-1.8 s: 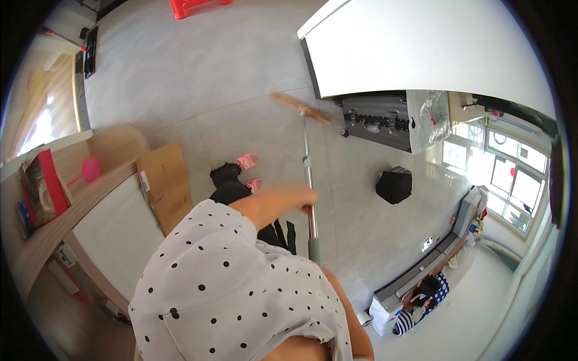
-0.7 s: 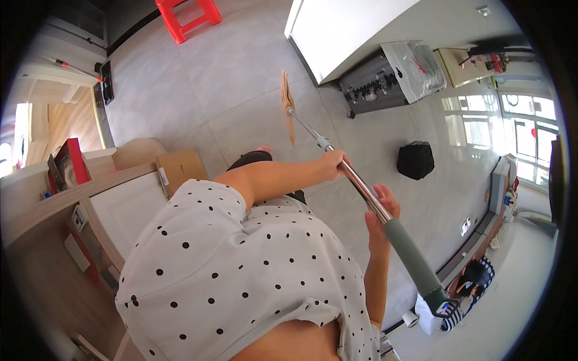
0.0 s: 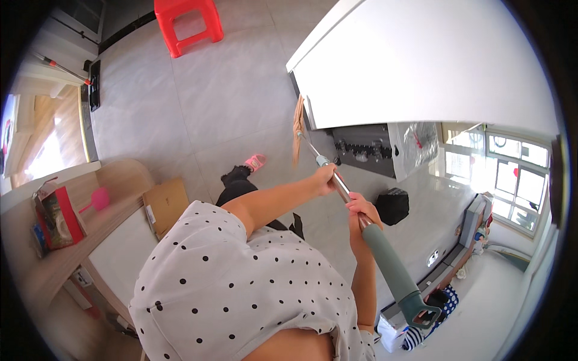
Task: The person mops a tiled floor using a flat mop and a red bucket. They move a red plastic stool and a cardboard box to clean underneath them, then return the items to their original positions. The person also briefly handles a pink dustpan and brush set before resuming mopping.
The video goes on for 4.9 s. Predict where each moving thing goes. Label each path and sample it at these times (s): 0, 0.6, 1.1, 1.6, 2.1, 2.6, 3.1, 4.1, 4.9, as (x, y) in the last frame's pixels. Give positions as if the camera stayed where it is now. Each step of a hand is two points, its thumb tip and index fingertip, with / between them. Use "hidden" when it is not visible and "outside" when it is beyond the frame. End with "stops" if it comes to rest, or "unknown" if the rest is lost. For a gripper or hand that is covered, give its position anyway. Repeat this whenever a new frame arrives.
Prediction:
flat mop with green grip: (325, 165) (330, 101) (325, 84) (332, 102) (349, 170) (338, 129) (329, 132) (341, 175) (302, 149)
left hand: (335, 168)/(334, 170) (331, 101)/(330, 104) (328, 86)/(330, 87) (334, 106)/(335, 108) (353, 173)/(352, 177) (342, 128)/(341, 131) (335, 131)/(334, 134) (345, 175)/(346, 177) (317, 153)/(313, 156)
right hand: (354, 210)/(353, 209) (343, 106)/(340, 102) (334, 77)/(332, 76) (338, 95)/(336, 92) (372, 173)/(372, 170) (357, 136)/(355, 131) (338, 131)/(339, 128) (354, 176)/(355, 174) (422, 257)/(418, 230)

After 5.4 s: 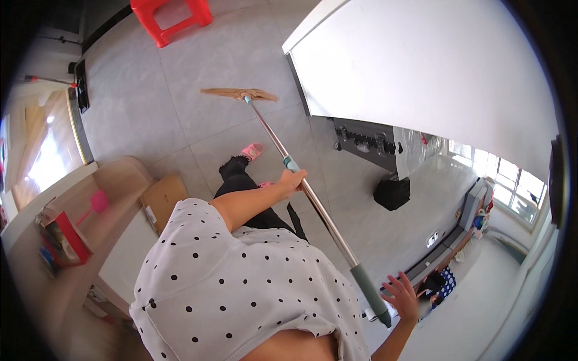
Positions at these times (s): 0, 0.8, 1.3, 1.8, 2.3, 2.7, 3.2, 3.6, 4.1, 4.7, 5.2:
flat mop with green grip: (293, 167) (352, 140) (335, 102) (326, 60) (325, 56) (335, 90) (325, 56) (312, 71) (335, 71) (342, 77) (344, 88)
left hand: (306, 173)/(303, 177) (347, 130)/(345, 131) (330, 93)/(335, 96) (324, 64)/(330, 64) (325, 63)/(331, 63) (336, 93)/(338, 93) (325, 63)/(329, 62) (310, 74)/(312, 74) (330, 72)/(335, 73) (335, 78)/(339, 80) (338, 87)/(342, 89)
right hand: (397, 290)/(397, 273) (382, 172)/(376, 156) (346, 101)/(348, 102) (327, 39)/(330, 42) (322, 34)/(329, 37) (335, 69)/(341, 75) (324, 34)/(328, 39) (322, 49)/(325, 55) (346, 49)/(349, 55) (363, 61)/(364, 65) (364, 73)/(365, 76)

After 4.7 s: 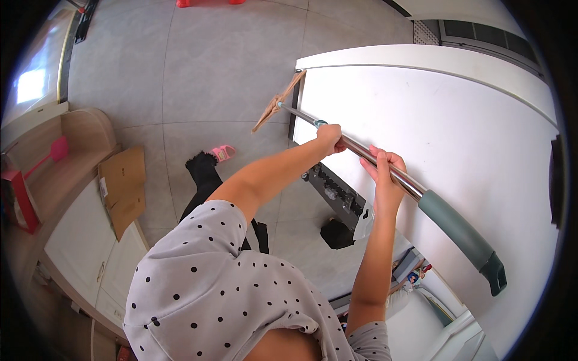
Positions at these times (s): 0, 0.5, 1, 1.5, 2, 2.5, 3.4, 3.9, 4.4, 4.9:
flat mop with green grip: (348, 143) (344, 154) (336, 179) (313, 256) (277, 276) (289, 271) (313, 248) (310, 255) (294, 268) (318, 305)
left hand: (338, 132)/(341, 135) (336, 141)/(339, 144) (328, 161)/(330, 164) (310, 242)/(310, 244) (282, 269)/(279, 267) (289, 248)/(287, 246) (306, 224)/(304, 222) (303, 233)/(302, 231) (288, 248)/(280, 251) (350, 237)/(350, 231)
right hand: (382, 154)/(380, 156) (376, 165)/(374, 166) (365, 191)/(363, 192) (332, 276)/(332, 275) (309, 327)/(306, 317) (292, 310)/(294, 298) (325, 286)/(324, 275) (318, 294)/(318, 280) (306, 306)/(303, 299) (305, 325)/(302, 325)

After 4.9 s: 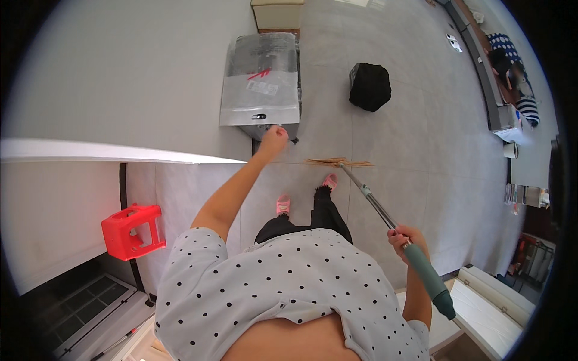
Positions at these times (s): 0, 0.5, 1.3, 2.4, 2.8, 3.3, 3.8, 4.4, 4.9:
flat mop with green grip: (370, 197) (418, 155) (429, 108) (415, 74) (378, 27) outside outside outside outside
dark gray wheeled suitcase: (266, 95) (266, 95) (272, 90) (273, 106) (282, 112) (291, 102) (280, 110) (274, 121) (269, 134)
clear plastic bag with red logo: (261, 79) (261, 79) (252, 71) (250, 88) (254, 99) (252, 93) (261, 104) (269, 108) (269, 121)
left hand: (287, 134)/(283, 133) (295, 91)/(277, 84) (262, 83)/(257, 87) (281, 92)/(275, 95) (290, 96)/(283, 101) (300, 77)/(297, 86) (298, 80)/(294, 84) (298, 84)/(292, 88) (297, 95)/(290, 98)
right hand: (399, 226)/(395, 232) (448, 164)/(444, 167) (466, 111)/(460, 112) (443, 61)/(439, 64) (395, 12)/(395, 13) outside outside outside outside

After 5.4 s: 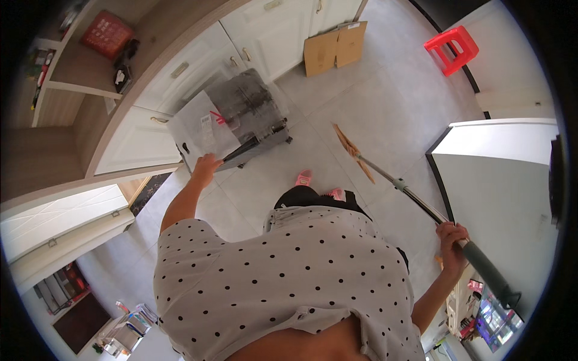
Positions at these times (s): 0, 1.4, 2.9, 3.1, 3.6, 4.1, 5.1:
flat mop with green grip: (407, 191) (461, 225) (472, 210) (475, 212) (480, 218) (487, 248) (494, 265)
left hand: (212, 167)/(220, 159) (435, 201)/(428, 210) (459, 200)/(459, 199) (464, 204)/(463, 203) (467, 208)/(467, 207) (474, 233)/(474, 233) (483, 255)/(483, 256)
right hand: (461, 224)/(454, 226) (456, 257)/(452, 247) (484, 231)/(483, 231) (487, 231)/(485, 232) (493, 240)/(490, 235) (496, 273)/(495, 274) (502, 286)/(500, 285)

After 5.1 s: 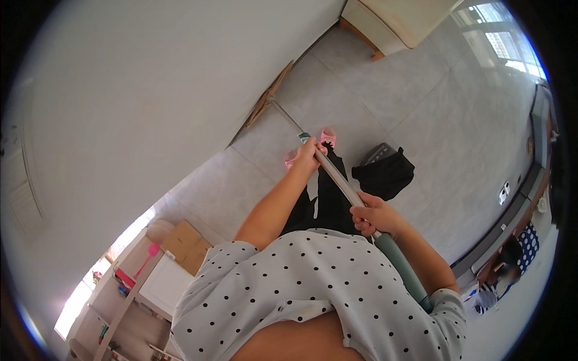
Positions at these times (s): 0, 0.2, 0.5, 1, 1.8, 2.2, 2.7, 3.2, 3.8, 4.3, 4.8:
flat mop with green grip: (322, 159) (301, 180) (265, 212) (269, 208) (378, 111) (414, 63) (425, 39) (384, 87) (320, 175) (365, 100) (408, 62)
left hand: (315, 137)/(315, 143) (295, 155)/(295, 161) (261, 192)/(262, 196) (266, 186)/(267, 189) (357, 98)/(357, 102) (387, 54)/(387, 58) (401, 35)/(403, 39) (360, 82)/(361, 86) (304, 156)/(308, 160) (345, 86)/(344, 89) (384, 57)/(381, 57)
right hand: (351, 212)/(350, 206) (326, 232)/(326, 228) (286, 249)/(290, 249) (292, 248)/(293, 245) (428, 148)/(430, 148) (472, 90)/(475, 92) (485, 55)/(489, 59) (451, 112)/(443, 112) (366, 200)/(372, 203) (401, 132)/(407, 135) (454, 99)/(457, 101)

